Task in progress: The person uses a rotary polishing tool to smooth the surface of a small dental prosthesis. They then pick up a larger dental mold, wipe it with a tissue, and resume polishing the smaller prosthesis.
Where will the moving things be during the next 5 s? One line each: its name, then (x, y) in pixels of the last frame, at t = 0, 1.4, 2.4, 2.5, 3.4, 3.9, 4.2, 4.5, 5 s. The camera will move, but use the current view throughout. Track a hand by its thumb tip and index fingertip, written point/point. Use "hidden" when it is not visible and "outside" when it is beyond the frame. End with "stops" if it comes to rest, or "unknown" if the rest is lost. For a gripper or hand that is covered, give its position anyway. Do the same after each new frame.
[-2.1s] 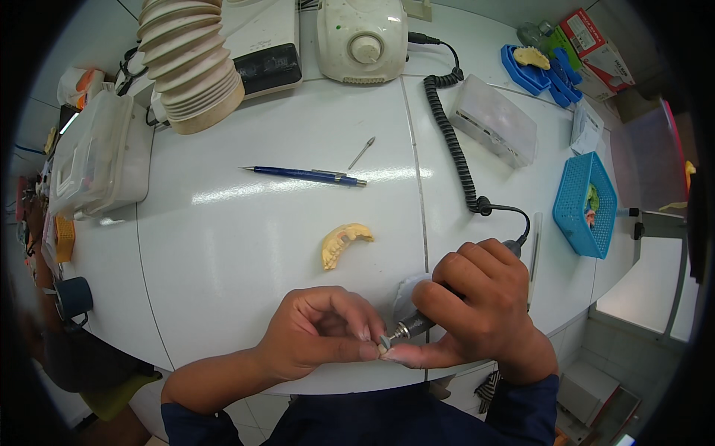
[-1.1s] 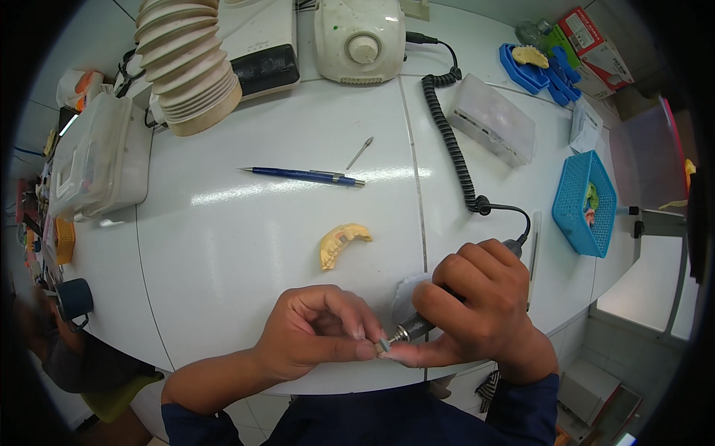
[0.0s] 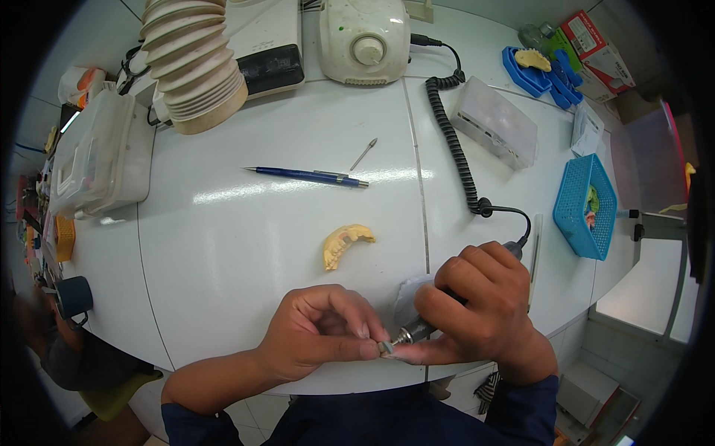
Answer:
left hand: (369, 355)/(354, 336) (368, 364)/(361, 334) (373, 368)/(360, 333) (373, 369)/(359, 333) (371, 365)/(366, 330) (371, 363)/(365, 327) (372, 366)/(359, 323) (372, 365)/(356, 310) (369, 361)/(363, 304)

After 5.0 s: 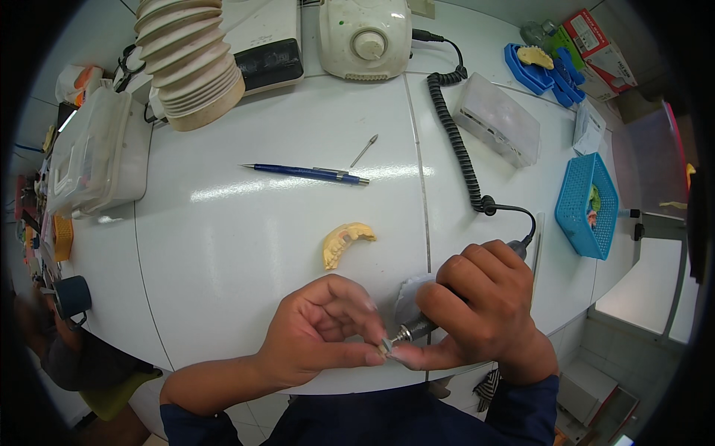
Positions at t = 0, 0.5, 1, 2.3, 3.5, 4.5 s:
dark grey rotary handpiece: (456, 295) (454, 299) (452, 295) (455, 295) (455, 321) (440, 303)
small dental prosthesis: (383, 349) (384, 352) hidden (382, 346) (396, 319) (387, 294)
yellow dental arch mold: (342, 236) (342, 236) (342, 236) (342, 236) (342, 236) (370, 299)
right hand: (395, 338)/(442, 306) (397, 342)/(436, 310) (394, 339)/(442, 311) (395, 334)/(443, 307) (415, 318)/(408, 311) (412, 305)/(401, 292)

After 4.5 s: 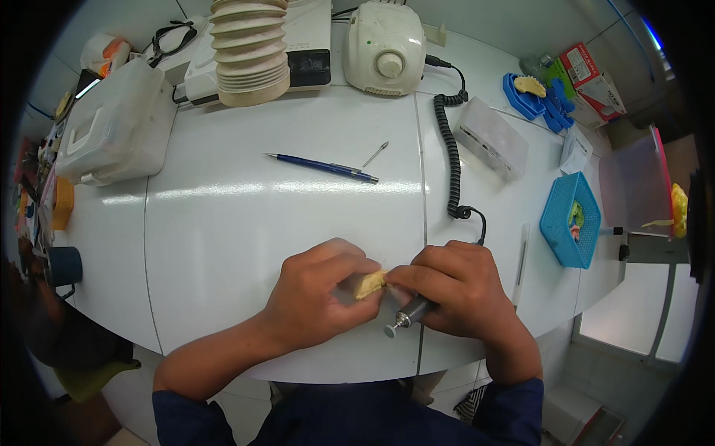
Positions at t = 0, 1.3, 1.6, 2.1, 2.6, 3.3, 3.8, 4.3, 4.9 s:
dark grey rotary handpiece: (436, 290) (459, 240) (456, 221) stops
small dental prosthesis: (387, 282) (377, 278) (368, 273) (373, 272) (378, 271) (382, 270) (382, 275) (376, 282) (369, 292)
yellow dental arch mold: (373, 282) (377, 274) (371, 271) (366, 272) (372, 272) (381, 270) (384, 279) (381, 284) (378, 294)
left hand: (375, 293)/(373, 269) (369, 290)/(365, 268) (357, 285)/(360, 262) (359, 281)/(362, 258) (361, 279)/(359, 262) (365, 297)/(369, 262) (356, 276)/(378, 266) (352, 280)/(373, 274) (360, 321)/(392, 262)
right hand: (408, 295)/(401, 278) (430, 249)/(434, 212) (435, 223)/(435, 200) (398, 284)/(391, 267) (397, 278)/(393, 254) (399, 284)/(397, 254) (404, 287)/(402, 256) (403, 294)/(399, 264) (420, 300)/(419, 258)

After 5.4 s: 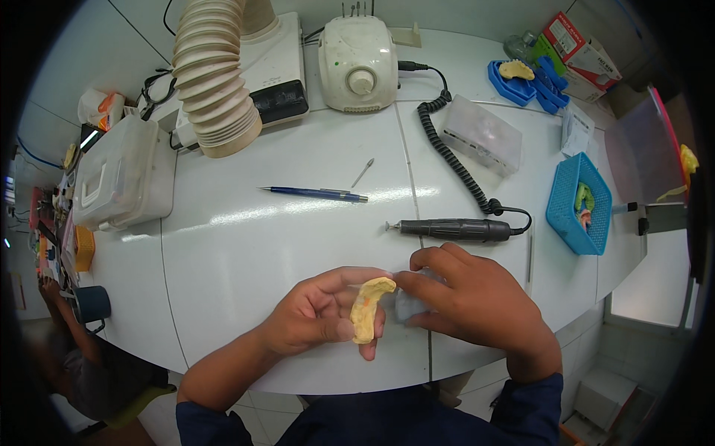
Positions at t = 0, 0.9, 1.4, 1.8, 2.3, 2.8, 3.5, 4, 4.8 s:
pale blue dental mold: (413, 299) (385, 301) (389, 296) (383, 296) (383, 291) (377, 287) (380, 295) (382, 293) (376, 294)
left hand: (352, 331)/(384, 271) (377, 338)/(352, 281) (383, 341)/(355, 285) (382, 341)/(352, 288) (381, 337)/(358, 285) (384, 332)/(351, 282) stops
right hand: (423, 316)/(407, 281) (396, 326)/(382, 284) (406, 311)/(383, 284) (399, 338)/(376, 290) (400, 338)/(375, 270) (396, 326)/(370, 259) (401, 338)/(371, 273) (401, 334)/(377, 267) (400, 334)/(365, 276)

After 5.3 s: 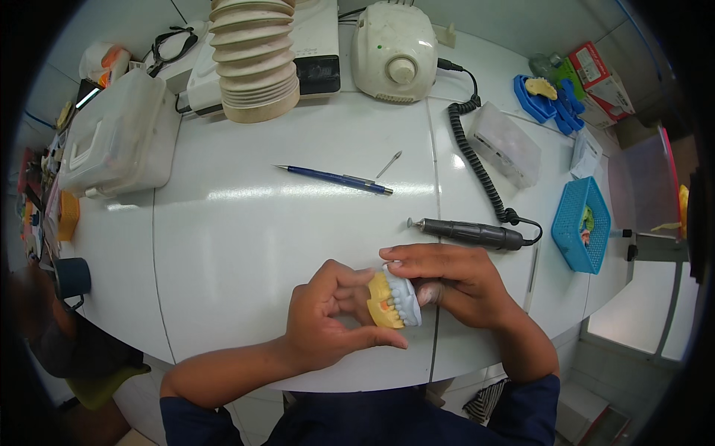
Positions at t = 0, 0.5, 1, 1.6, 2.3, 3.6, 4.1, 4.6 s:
yellow dental arch mold: (381, 301) (382, 300) (390, 306) (404, 327) (358, 344) (364, 340) (374, 342) (377, 347)
pale blue dental mold: (403, 294) (407, 293) (415, 320) (374, 326) (391, 327) (396, 321) (403, 317) (402, 321)
left hand: (398, 341)/(369, 287) (395, 324)/(366, 280) (395, 316)/(409, 301) (352, 291)/(392, 283) (371, 292)/(394, 296) (372, 288)/(394, 293) (378, 292)/(400, 302) (378, 296)/(398, 306)
right hand: (414, 305)/(391, 270) (406, 292)/(391, 262) (405, 323)/(401, 295) (412, 339)/(398, 287) (409, 340)/(397, 290) (410, 330)/(396, 290) (411, 323)/(398, 287) (409, 329)/(395, 293)

